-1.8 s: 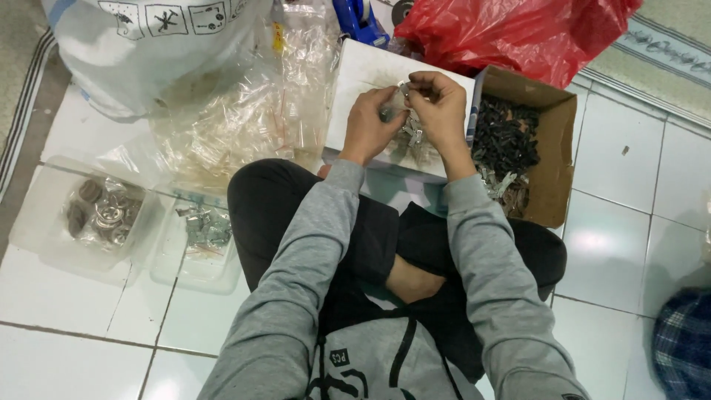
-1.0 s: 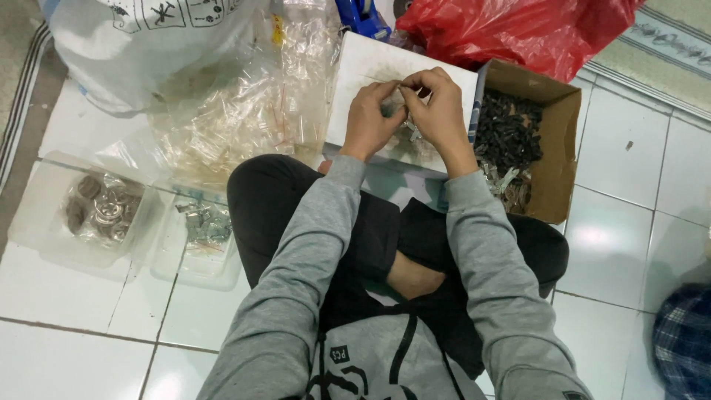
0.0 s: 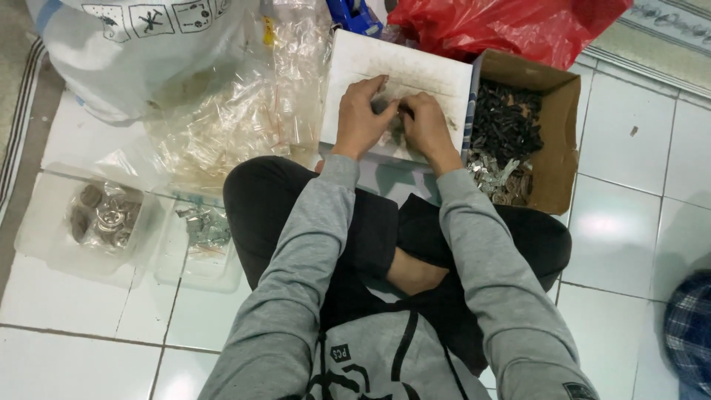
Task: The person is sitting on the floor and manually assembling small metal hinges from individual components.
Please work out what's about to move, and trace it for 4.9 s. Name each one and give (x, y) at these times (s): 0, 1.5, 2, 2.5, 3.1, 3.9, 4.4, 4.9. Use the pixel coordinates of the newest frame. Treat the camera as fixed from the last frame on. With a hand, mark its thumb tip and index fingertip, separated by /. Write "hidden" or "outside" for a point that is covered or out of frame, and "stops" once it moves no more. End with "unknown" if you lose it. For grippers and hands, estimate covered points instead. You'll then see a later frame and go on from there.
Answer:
right hand: (406, 117)/(400, 108) (401, 86)/(403, 81) (407, 138)/(419, 118) (414, 127)/(413, 121) (412, 120)/(427, 109) (425, 95)/(425, 93) (400, 94)/(402, 79) (421, 142)/(426, 120)

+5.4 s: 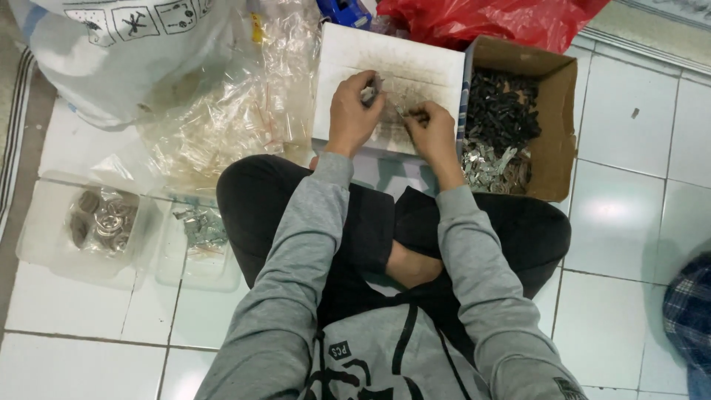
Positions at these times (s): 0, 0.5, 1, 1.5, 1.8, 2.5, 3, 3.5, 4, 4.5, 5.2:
small clear plastic bag of metal parts: (370, 93) (373, 93) (379, 94) (396, 99) (401, 109) (405, 114) (404, 119) (396, 110) (403, 110) (396, 109) (402, 105)
left hand: (381, 98)/(373, 73) (386, 95)/(376, 73) (388, 97)/(379, 74) (386, 86)/(388, 79) (395, 94)/(395, 93) (395, 91)/(398, 91) (398, 126)/(399, 111) (396, 105)/(387, 72) (393, 129)/(398, 92) (391, 130)/(395, 96) (390, 110)/(393, 96)
right hand: (408, 122)/(411, 116) (406, 114)/(409, 107) (413, 73)/(407, 72) (413, 92)/(411, 88) (415, 96)/(414, 94) (419, 94)/(419, 93) (418, 121)/(419, 120) (425, 120)/(426, 121) (408, 132)/(414, 101) (398, 128)/(405, 97) (415, 114)/(428, 99)

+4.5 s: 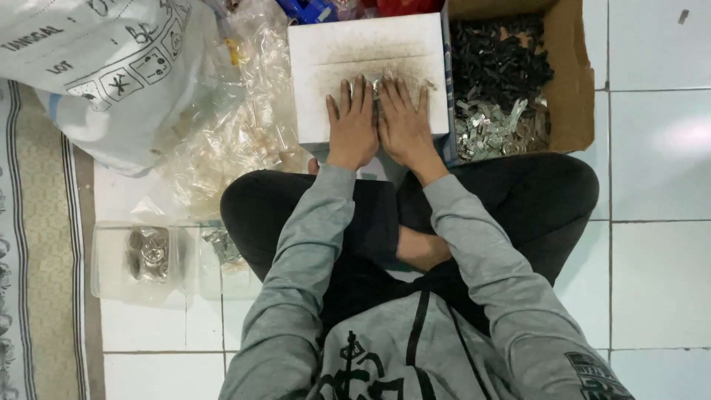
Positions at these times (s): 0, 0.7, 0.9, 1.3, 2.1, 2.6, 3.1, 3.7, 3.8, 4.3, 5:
small clear plastic bag of metal parts: (378, 94) (381, 90) (381, 89) (379, 92) (265, 170) (176, 256) (191, 241) (234, 284) stops
left hand: (376, 119)/(369, 84) (364, 101)/(361, 87) (368, 96)/(364, 80) (374, 102)/(364, 88) (252, 190)/(243, 175) (159, 269)/(126, 274) (210, 248)/(192, 242) (339, 167)/(333, 150) (355, 158)/(351, 139) (467, 158)/(474, 147) (460, 154)/(459, 160)
right hand: (380, 116)/(377, 82) (391, 97)/(402, 76) (393, 91)/(407, 70) (398, 92)/(400, 93) (264, 165)/(260, 158) (144, 243)/(130, 216) (232, 223)/(214, 182) (376, 201)/(371, 192) (425, 156)/(419, 142) (487, 152)/(488, 142) (481, 153)/(477, 147)

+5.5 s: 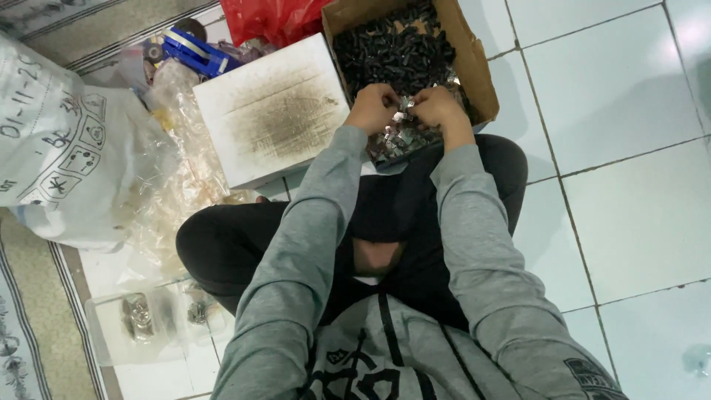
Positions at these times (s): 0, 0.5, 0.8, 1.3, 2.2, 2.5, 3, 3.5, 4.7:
bunch of silver hinge pieces: (404, 107) (401, 104) (390, 99) (307, 111) (268, 117) stops
left hand: (389, 106)/(395, 101) (391, 98)/(396, 93) (394, 106)/(390, 96) (301, 118)/(301, 108) (346, 132)/(348, 111) (384, 135)/(385, 132) (386, 132)/(390, 125) (381, 119)/(389, 113) (378, 104)/(387, 107)
right hand: (408, 113)/(412, 106) (406, 107)/(407, 104) (400, 111)/(397, 106) (313, 118)/(316, 114) (413, 120)/(412, 103) (412, 138)/(416, 130) (412, 130)/(403, 121) (403, 124)/(403, 120) (392, 114)/(393, 113)

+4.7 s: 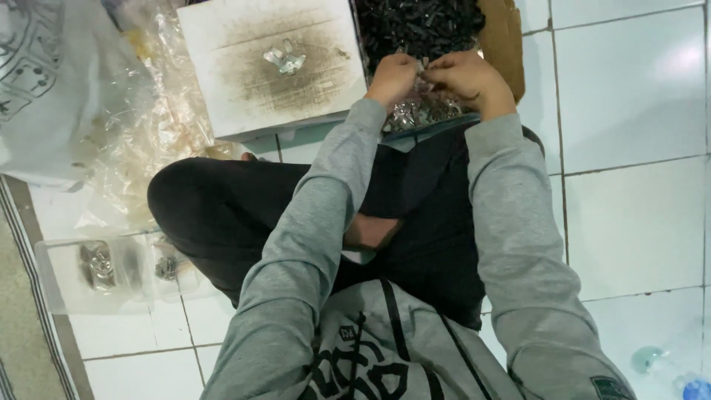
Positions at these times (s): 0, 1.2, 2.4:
bunch of silver hinge pieces: (422, 73) (283, 49) (292, 63)
left hand: (414, 63)/(422, 68) (246, 54)/(254, 28) (412, 92)/(415, 96)
right hand: (427, 77)/(427, 75) (296, 44)/(283, 36) (437, 95)/(434, 90)

